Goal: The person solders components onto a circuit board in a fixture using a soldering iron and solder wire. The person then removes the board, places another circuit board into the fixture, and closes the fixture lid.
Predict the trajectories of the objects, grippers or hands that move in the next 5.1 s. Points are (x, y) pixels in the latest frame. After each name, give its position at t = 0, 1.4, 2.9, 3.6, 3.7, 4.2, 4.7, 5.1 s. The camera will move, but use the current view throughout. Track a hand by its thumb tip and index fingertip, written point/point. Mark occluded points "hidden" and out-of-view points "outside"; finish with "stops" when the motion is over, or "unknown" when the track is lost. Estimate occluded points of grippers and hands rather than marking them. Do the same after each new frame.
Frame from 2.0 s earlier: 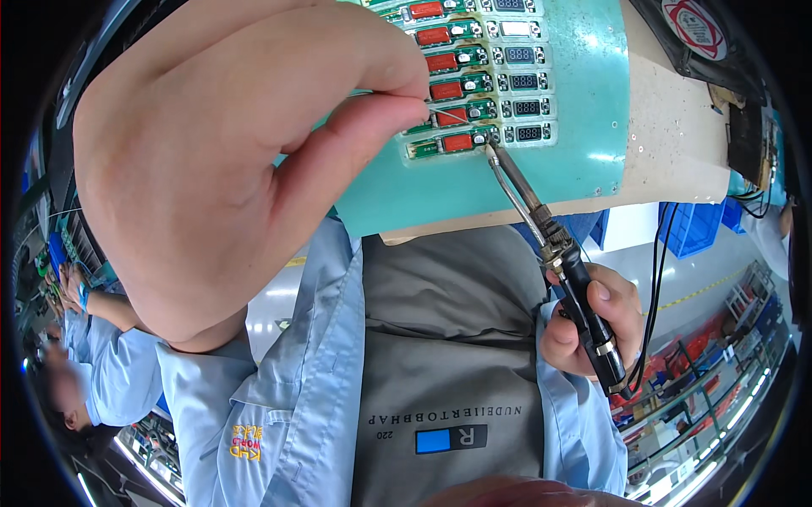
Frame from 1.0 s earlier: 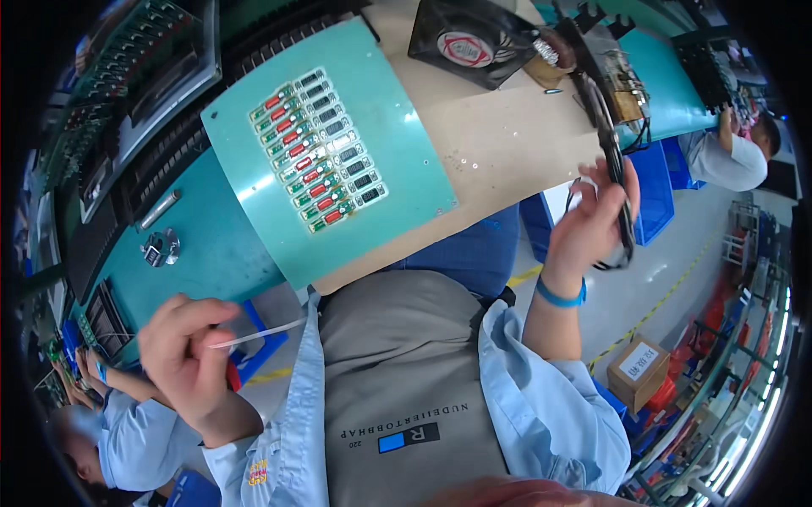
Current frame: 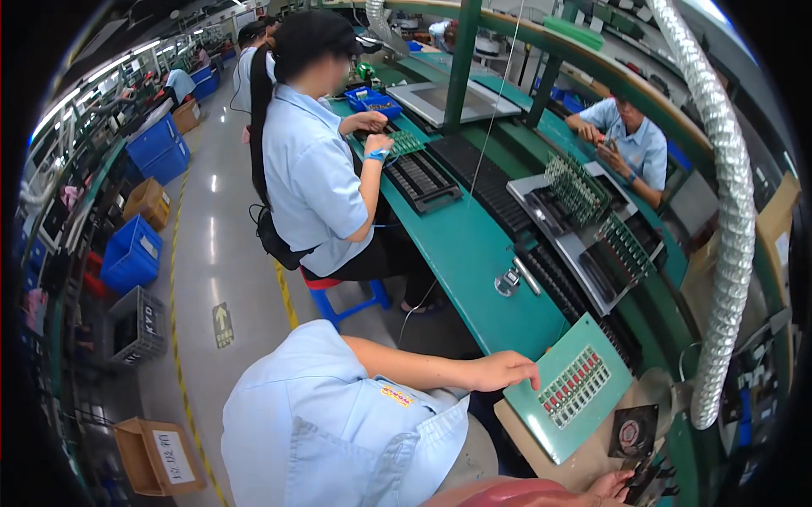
solder wire: (543, 369) (562, 352) hidden hidden hidden hidden hidden hidden
green fixture with orange lid: (570, 388) (577, 385) (589, 382) (599, 374) (598, 371) (583, 357) (579, 357) (573, 367)
green circuit board panel: (572, 387) (581, 384) (590, 377) (592, 369) (590, 370) (573, 347) (585, 351) (581, 361)
left hand: (533, 367)/(533, 388) (543, 370)/(537, 366) (531, 344)/(551, 329) (524, 331)/(545, 307) (524, 331)/(542, 307) (497, 322)/(515, 295) (547, 324)/(554, 312) (546, 335)/(553, 324)
right hand: (632, 485)/(635, 474) (588, 439)/(586, 434) (571, 470)/(597, 451) (548, 456)/(584, 440) (546, 454)/(582, 438) (544, 436)/(576, 421) (566, 430)/(584, 414) (575, 438)/(589, 424)

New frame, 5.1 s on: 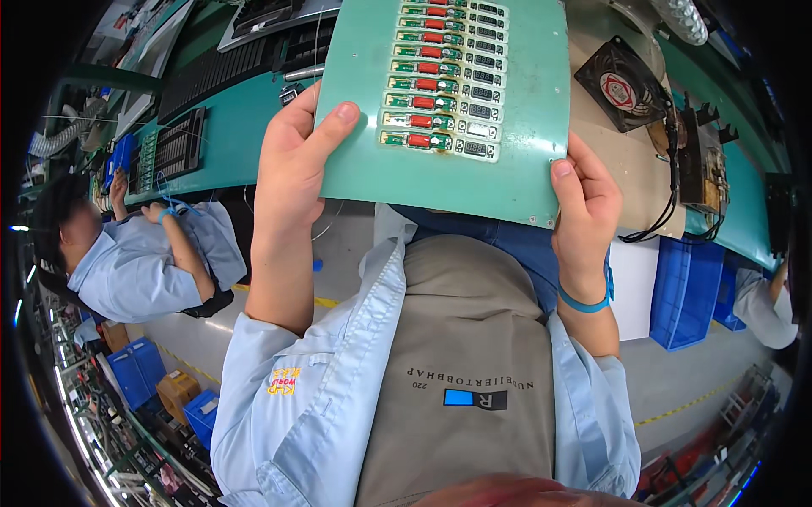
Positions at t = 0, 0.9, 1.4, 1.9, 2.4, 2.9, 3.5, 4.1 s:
solder wire: hidden hidden hidden (480, 234) (342, 152) (362, 132) (452, 153) (445, 153)
green fixture with orange lid: (444, 89) (461, 84) (510, 61) (526, 152) (478, 112) (479, 97) (480, 99) (473, 98)
green circuit board panel: (445, 74) (455, 70) (520, 91) hidden hidden hidden hidden hidden
left hand: (349, 108)/(357, 84) (358, 103)/(356, 72) (395, 126)/(391, 90) (439, 169)/(471, 166) (441, 168)/(472, 159) (452, 153)/(477, 138) (435, 159)/(436, 139) (424, 157)/(418, 144)
right hand: (552, 161)/(554, 125) (555, 174)/(566, 130) (564, 159)/(571, 130) (633, 175)/(624, 148) (589, 121)/(570, 102) (569, 99)/(554, 87) (565, 103)/(558, 93) (526, 166)/(532, 152)

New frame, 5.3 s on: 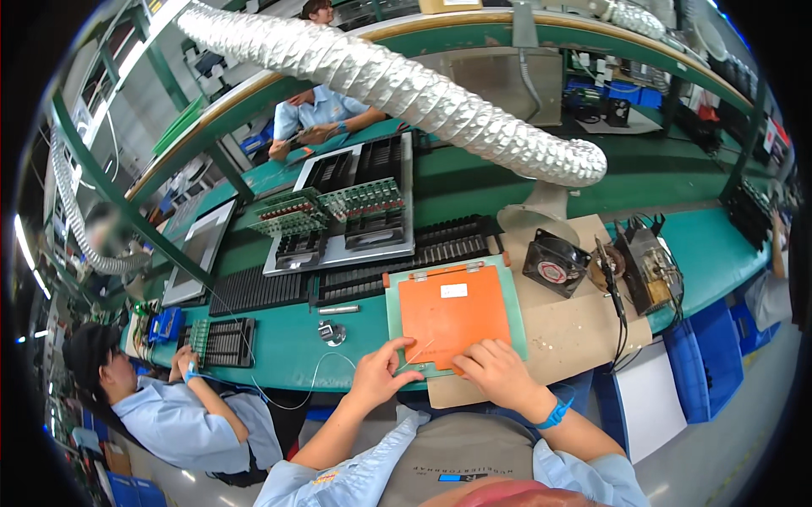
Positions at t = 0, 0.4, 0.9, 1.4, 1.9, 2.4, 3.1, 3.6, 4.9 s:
solder wire: (419, 354) (399, 332) (339, 360) (379, 242) hidden hidden hidden hidden (411, 225)
green fixture with orange lid: (452, 314) (451, 315) (435, 326) (451, 313) (452, 302) (455, 309) (450, 308) (450, 309) (457, 314)
left hand: (421, 376)/(409, 343) (420, 375)/(391, 323) (404, 352)/(388, 315) (382, 273)/(387, 264) (379, 201)/(375, 199) (388, 193)/(378, 197) (390, 198)/(384, 203) (394, 204)/(390, 201) (401, 209)/(392, 211)
right hand: (467, 371)/(459, 357) (463, 364)/(457, 360) (472, 331)/(463, 325) (488, 335)/(485, 309) (519, 341)/(521, 318) (523, 343)/(525, 320) unknown

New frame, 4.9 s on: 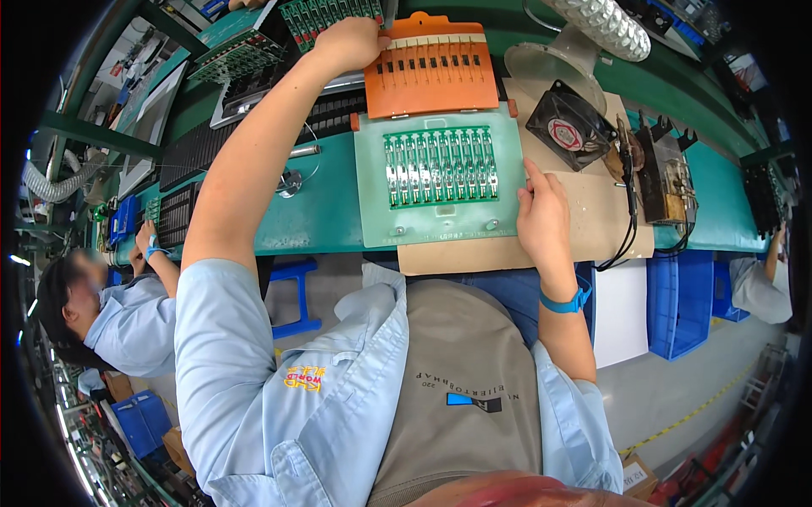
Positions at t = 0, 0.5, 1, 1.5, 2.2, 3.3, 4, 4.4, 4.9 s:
solder wire: (391, 57) (392, 100) (395, 180) (292, 150) (282, 164) hidden hidden hidden hidden
green fixture with orange lid: (439, 162) (443, 166) (453, 164) (454, 170) (446, 163) stops
green circuit board panel: (440, 166) (440, 166) (440, 166) (440, 166) (440, 166) (416, 175) (418, 165) (423, 161) (424, 157)
left hand: (379, 39)/(369, 42) (381, 42)/(370, 44) (395, 198)/(418, 190) (298, 195)/(297, 167) (282, 206)/(282, 177) (365, 211)/(380, 212) (370, 209)/(384, 208) (370, 210)/(384, 209) (351, 200)/(368, 182)
right hand: (527, 196)/(525, 165) (528, 199)/(527, 171) (533, 198)/(533, 172) (540, 198)/(538, 173) (528, 204)/(536, 163) (443, 210)/(415, 152) (438, 193)/(409, 147) (435, 193)/(402, 144) (428, 183)/(412, 155)

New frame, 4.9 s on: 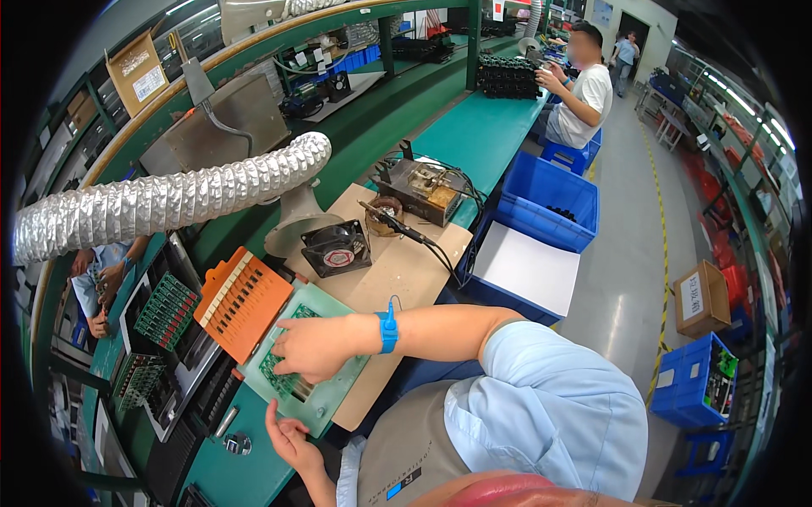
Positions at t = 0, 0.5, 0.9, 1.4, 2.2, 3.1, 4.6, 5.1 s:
green circuit board panel: (289, 357) (297, 388) (317, 390) (296, 378) (277, 383) (288, 388) (335, 374) (335, 374)
left hand: (280, 421)/(279, 401) (270, 425)/(276, 407) (291, 420)/(296, 398) (284, 416)/(278, 396) (273, 422)/(259, 405) (277, 427)/(265, 410) (319, 407)/(307, 399) (311, 410)/(302, 402)
right hand: (307, 370)/(282, 363) (289, 386)/(282, 379) (348, 410)/(340, 410) (343, 383)/(336, 385) (337, 409)/(343, 410) (329, 413)/(335, 405) (356, 393)/(345, 384) (361, 394)/(345, 383)

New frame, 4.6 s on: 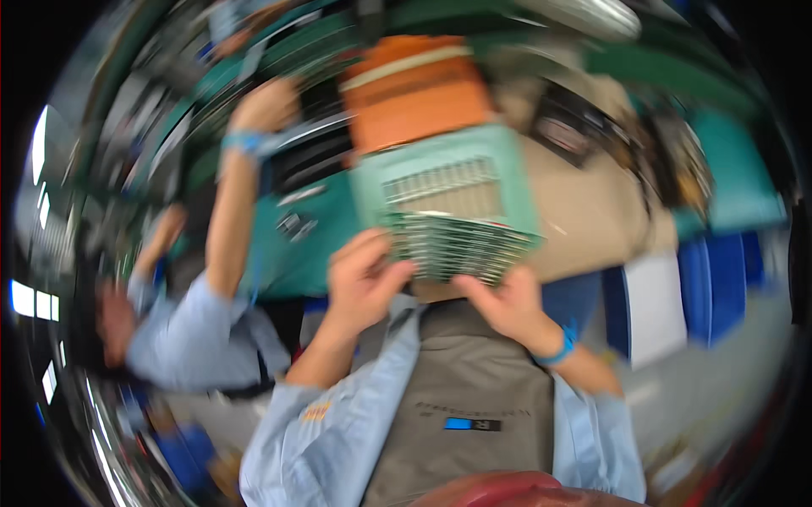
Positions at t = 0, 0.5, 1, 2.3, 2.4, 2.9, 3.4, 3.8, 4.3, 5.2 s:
solder wire: hidden (369, 276) (352, 221) (366, 219) (362, 221) (368, 224) (369, 222) (367, 226) (369, 249) (373, 250)
green circuit board panel: (457, 247) (458, 249) (406, 226) (408, 228) (410, 235) (414, 233) (416, 233) (413, 236) (427, 246) (436, 245)
left hand: (409, 264)/(404, 248) (399, 266)/(397, 253) (362, 237)/(366, 224) (371, 233)/(378, 220) (374, 236)/(379, 221) (379, 238)/(383, 225) (380, 238)/(385, 228) (375, 241)/(379, 230) (380, 258)/(384, 253) (385, 263)/(385, 257)
right hand: (460, 283)/(456, 263) (462, 285)/(456, 262) (519, 193)/(526, 155) (524, 207)/(519, 175) (522, 209)/(516, 178) (519, 212)/(516, 187) (519, 213)/(516, 190) (519, 217)/(516, 190) (499, 239)/(483, 206) (498, 249)/(479, 220)

